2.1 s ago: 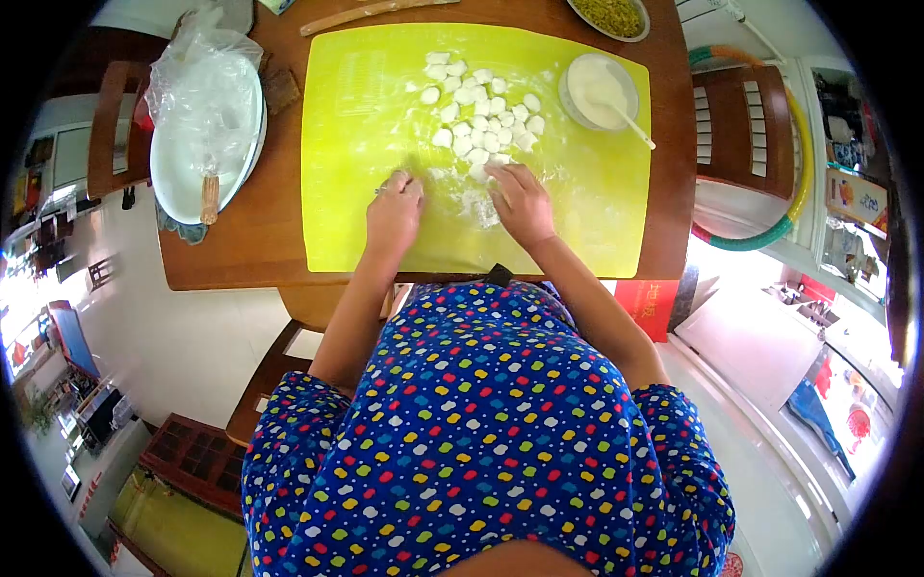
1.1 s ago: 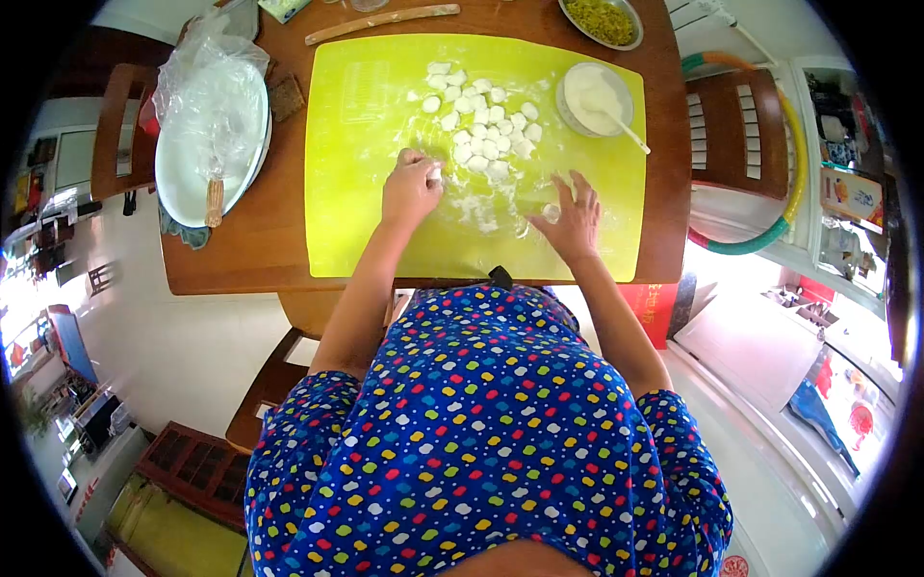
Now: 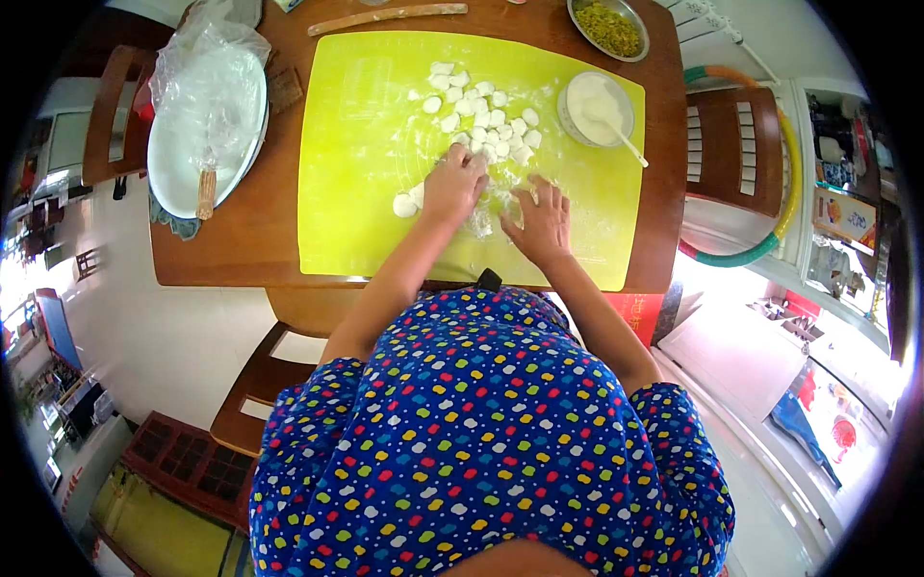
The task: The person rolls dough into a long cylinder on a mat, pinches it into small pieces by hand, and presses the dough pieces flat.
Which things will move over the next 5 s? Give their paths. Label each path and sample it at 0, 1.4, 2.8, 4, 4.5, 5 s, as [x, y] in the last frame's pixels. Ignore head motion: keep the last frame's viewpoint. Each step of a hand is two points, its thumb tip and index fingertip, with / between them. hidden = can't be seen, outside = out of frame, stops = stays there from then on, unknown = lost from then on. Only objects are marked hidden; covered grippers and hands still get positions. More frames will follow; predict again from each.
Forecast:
left hand: [480, 181]/[479, 167] [488, 194]/[488, 175] [454, 199]/[458, 186] [498, 203]/[504, 187] [451, 213]/[451, 201] [443, 222]/[441, 204]
right hand: [510, 222]/[513, 202] [536, 191]/[533, 184] [485, 169]/[484, 150] [531, 208]/[533, 193] [573, 216]/[575, 204] [551, 213]/[556, 204]

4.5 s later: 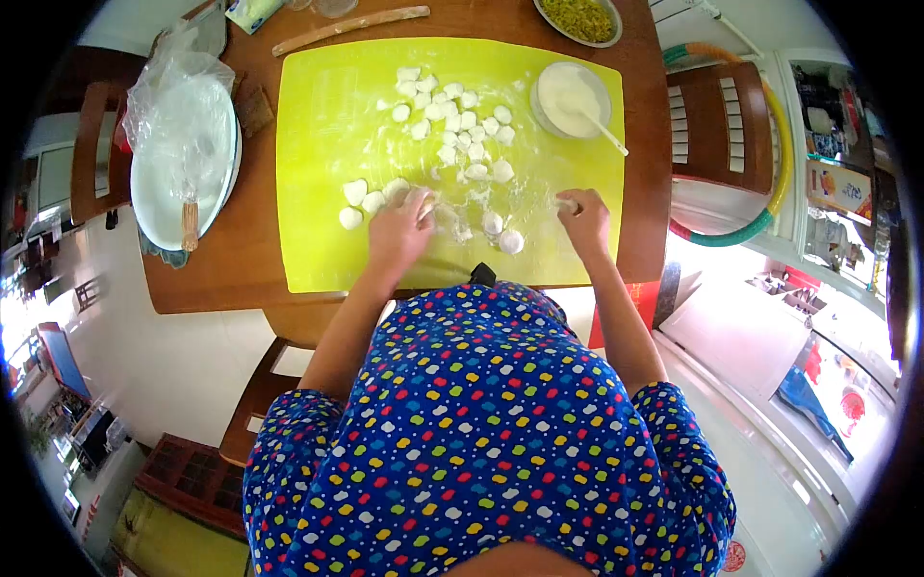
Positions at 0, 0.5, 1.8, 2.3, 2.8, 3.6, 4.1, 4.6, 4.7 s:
white dough piece: [505, 134] [505, 134] [505, 134] [505, 134] [505, 134] [505, 134] [505, 134] [510, 152] [521, 176]
left hand: [434, 219]/[433, 206] [428, 227]/[425, 209] [441, 200]/[437, 182] [468, 196]/[457, 162] [450, 228]/[440, 193] [435, 195]/[432, 184] [465, 209]/[452, 167] [458, 150]/[457, 132] [454, 159]/[451, 144]
right hand: [558, 209]/[560, 197] [536, 208]/[540, 198] [476, 208]/[481, 197] [476, 230]/[476, 178] [437, 215]/[437, 176] [492, 218]/[499, 202] [478, 204]/[478, 166] [504, 157]/[510, 138] [514, 180]/[520, 166]

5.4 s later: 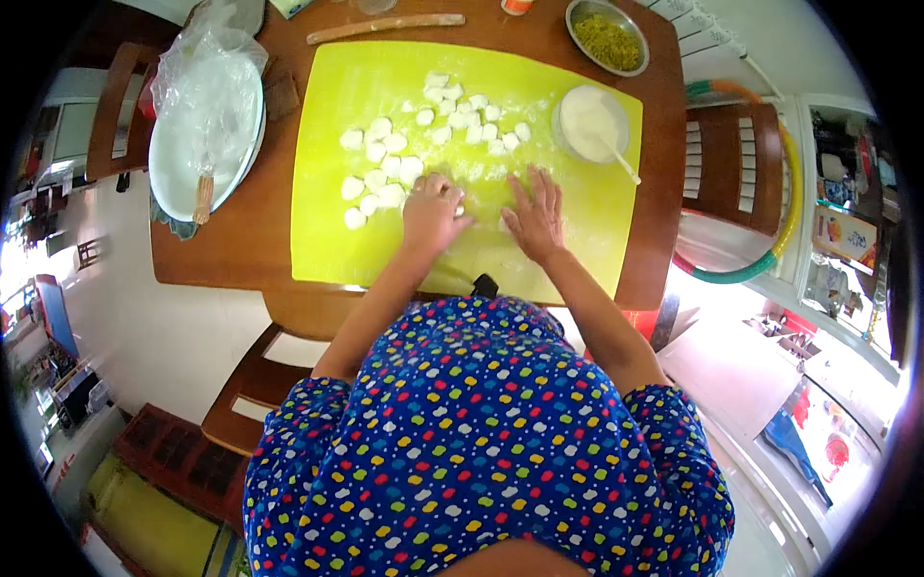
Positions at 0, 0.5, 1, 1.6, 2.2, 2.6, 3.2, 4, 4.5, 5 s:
white dough piece: [523, 131] [523, 131] [523, 131] [523, 131] [523, 131] [523, 131] [511, 168] hidden hidden hidden
left hand: [470, 219]/[461, 198] [460, 159]/[453, 134] [450, 196]/[445, 181] [477, 193]/[470, 148] [475, 195]/[473, 192] [496, 216]/[492, 185] [475, 144]/[463, 129] [499, 194]/[480, 152] [435, 146]/[432, 121] [472, 169]/[443, 129]
right hand: [507, 209]/[514, 176] [493, 174]/[493, 160] [508, 199]/[514, 190] [510, 170]/[509, 140] [543, 194]/[543, 182] [516, 187]/[526, 155] [505, 175]/[509, 158] [467, 133]/[473, 118] [481, 181]/[492, 160] [492, 136]/[499, 108]

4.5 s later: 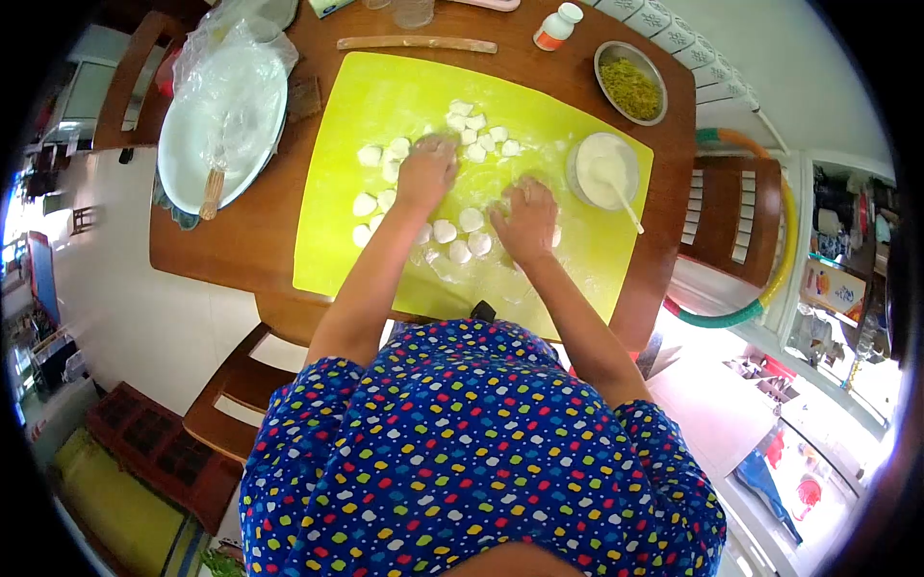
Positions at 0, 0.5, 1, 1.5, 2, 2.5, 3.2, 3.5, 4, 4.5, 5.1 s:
left hand: [453, 172]/[453, 147] [486, 200]/[464, 157] [469, 172]/[464, 160] [477, 208]/[474, 201] [499, 207]/[490, 171] [466, 163]/[462, 153] [487, 186]/[469, 140] [463, 143]/[459, 121] [437, 159]/[435, 148] [433, 167]/[426, 154] [440, 174]/[430, 161]
right hand: [494, 213]/[507, 193] [510, 170]/[521, 144] [500, 161]/[496, 147] [516, 204]/[522, 190] [498, 185]/[520, 154] [493, 159]/[514, 141] [497, 162]/[521, 132] [487, 171]/[512, 132] [491, 152]/[499, 140] [493, 172]/[506, 154] [445, 169]/[445, 151]

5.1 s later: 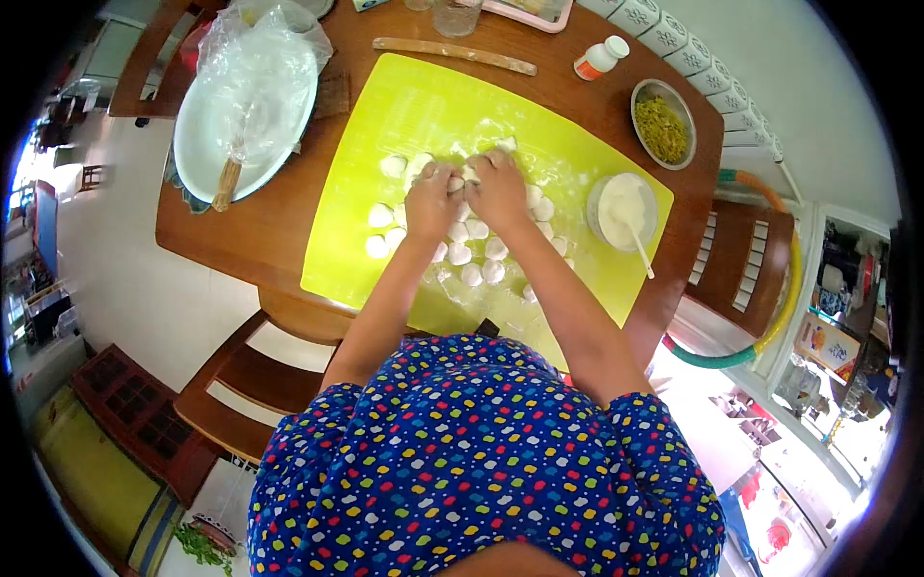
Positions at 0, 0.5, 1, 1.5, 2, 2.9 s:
left hand: [463, 189]/[455, 175] [461, 186]/[456, 166] [502, 166]/[504, 137] [492, 167]/[490, 142] [400, 186]/[369, 157] [433, 213]/[416, 177]
right hand: [470, 186]/[472, 166] [524, 190]/[525, 176] [496, 212]/[507, 181] [512, 184]/[526, 153] [468, 153]/[473, 119] [525, 287]/[550, 236]

